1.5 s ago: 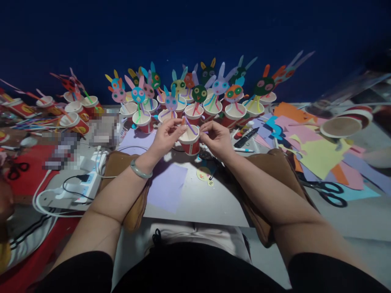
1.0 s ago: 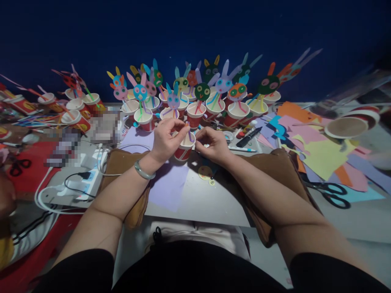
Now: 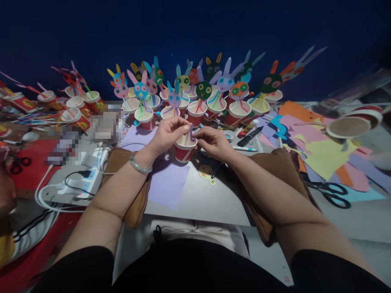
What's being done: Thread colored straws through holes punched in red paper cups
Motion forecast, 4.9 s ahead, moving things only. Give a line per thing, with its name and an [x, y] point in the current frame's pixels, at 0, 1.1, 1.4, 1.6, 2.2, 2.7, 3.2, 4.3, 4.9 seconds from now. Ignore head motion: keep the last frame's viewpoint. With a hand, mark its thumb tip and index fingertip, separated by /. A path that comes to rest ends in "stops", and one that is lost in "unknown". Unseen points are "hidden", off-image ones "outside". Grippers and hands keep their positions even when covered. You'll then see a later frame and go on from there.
red paper cup with threaded straws: [185, 148] [188, 139] [191, 137] [188, 143] [185, 147] [193, 135] [193, 135] [204, 143] [203, 143]
left hand: [193, 126]/[189, 126] [180, 112]/[183, 119] [186, 120]/[184, 118] [193, 127]/[188, 120] [190, 122]/[185, 124] [195, 145]/[188, 112] [197, 144]/[191, 115] [200, 135]/[192, 136] [197, 132]/[191, 134]
right hand: [194, 142]/[191, 139] [196, 134]/[197, 131] [200, 131]/[200, 129] [198, 137]/[194, 135] [194, 138]/[192, 135] [202, 128]/[204, 125] [213, 118]/[208, 120] [207, 123]/[208, 130] [206, 124]/[206, 131]

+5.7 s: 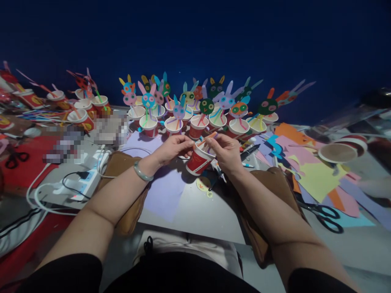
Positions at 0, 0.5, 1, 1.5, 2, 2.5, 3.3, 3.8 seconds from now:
red paper cup with threaded straws: [200, 159] [198, 160] [198, 161] [200, 158] [197, 164] [194, 166] [187, 159] [174, 141]
left hand: [199, 141]/[192, 145] [197, 143]/[192, 142] [192, 147]/[191, 143] [191, 134]/[189, 138] [201, 149]/[198, 143] [205, 152]/[193, 151] [194, 139]/[191, 140] [171, 112]/[174, 122]
right hand: [206, 138]/[206, 141] [203, 141]/[202, 144] [202, 141]/[201, 144] [206, 136]/[207, 142] [198, 143]/[199, 147] [194, 149]/[196, 147] [212, 134]/[212, 130] [232, 143]/[235, 145]

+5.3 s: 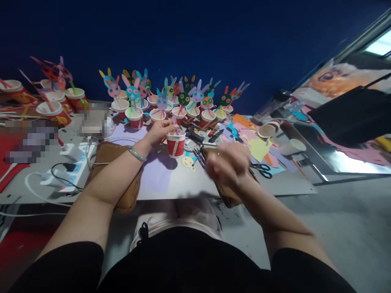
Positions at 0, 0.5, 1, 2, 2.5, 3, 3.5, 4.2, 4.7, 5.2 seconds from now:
red paper cup with threaded straws: [176, 143] [178, 145] [178, 146] [179, 148] [178, 151] stops
yellow glue tube: hidden hidden [201, 110] [196, 119] [189, 130] [191, 124] [189, 129] [194, 127] [190, 129] [187, 131]
left hand: [182, 126]/[178, 128] [183, 128]/[181, 129] [184, 127]/[181, 131] [186, 131]/[183, 132] [186, 133]/[182, 137] [188, 136]/[185, 137] [187, 132]/[182, 135] [187, 132]/[184, 135] [187, 133]/[185, 135] [183, 133]/[183, 134]

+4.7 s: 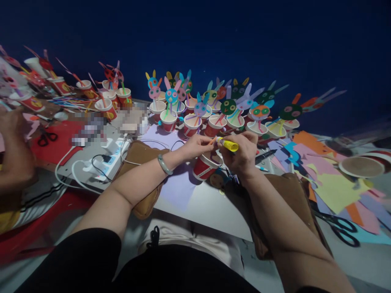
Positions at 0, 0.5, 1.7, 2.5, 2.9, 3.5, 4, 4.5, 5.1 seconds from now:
yellow glue tube: [228, 145] [224, 148] [241, 142] [232, 148] [229, 145] [225, 147] [222, 151] [230, 149] [230, 147]
right hand: [217, 145]/[221, 140] [214, 149]/[217, 144] [229, 140]/[232, 135] [221, 147]/[225, 141] [221, 144]/[224, 137] [216, 146]/[218, 140] [213, 149]/[215, 143] [217, 151]/[223, 142] [218, 147]/[223, 140]

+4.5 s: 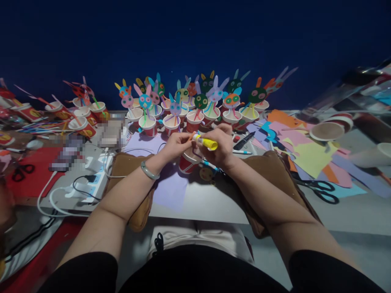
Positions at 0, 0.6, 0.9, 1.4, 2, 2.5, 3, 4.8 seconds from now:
red paper cup with threaded straws: [189, 160] [189, 160] [190, 161] [189, 161] [191, 161] [187, 152] [187, 155] [188, 156]
yellow glue tube: [206, 142] [207, 140] [207, 138] [203, 144] [213, 130] [235, 122] hidden hidden
black hot glue gun: hidden hidden hidden hidden hidden [212, 143] [212, 143] [221, 129]
left hand: [202, 143]/[198, 143] [201, 143]/[198, 143] [201, 145]/[200, 145] [201, 144]/[198, 145] [202, 144]/[199, 144] [191, 132]/[189, 132] [193, 136]/[190, 136] [193, 137]/[191, 140]
right hand: [196, 147]/[199, 137] [197, 143]/[200, 135] [196, 139]/[198, 133] [193, 145]/[194, 138] [202, 132]/[206, 127] [227, 128]/[230, 126] [251, 140]/[253, 147] [213, 139]/[219, 143]

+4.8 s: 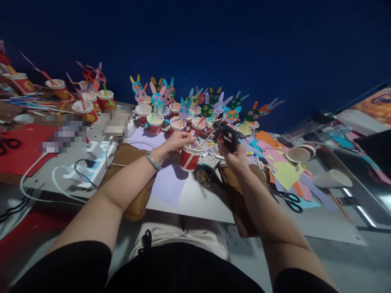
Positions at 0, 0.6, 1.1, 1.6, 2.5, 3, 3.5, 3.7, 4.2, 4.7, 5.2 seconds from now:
black hot glue gun: [226, 136] [222, 142] [227, 141] [223, 144] [215, 149] [215, 150] [214, 150] [215, 150] [213, 151] [215, 150] [233, 139]

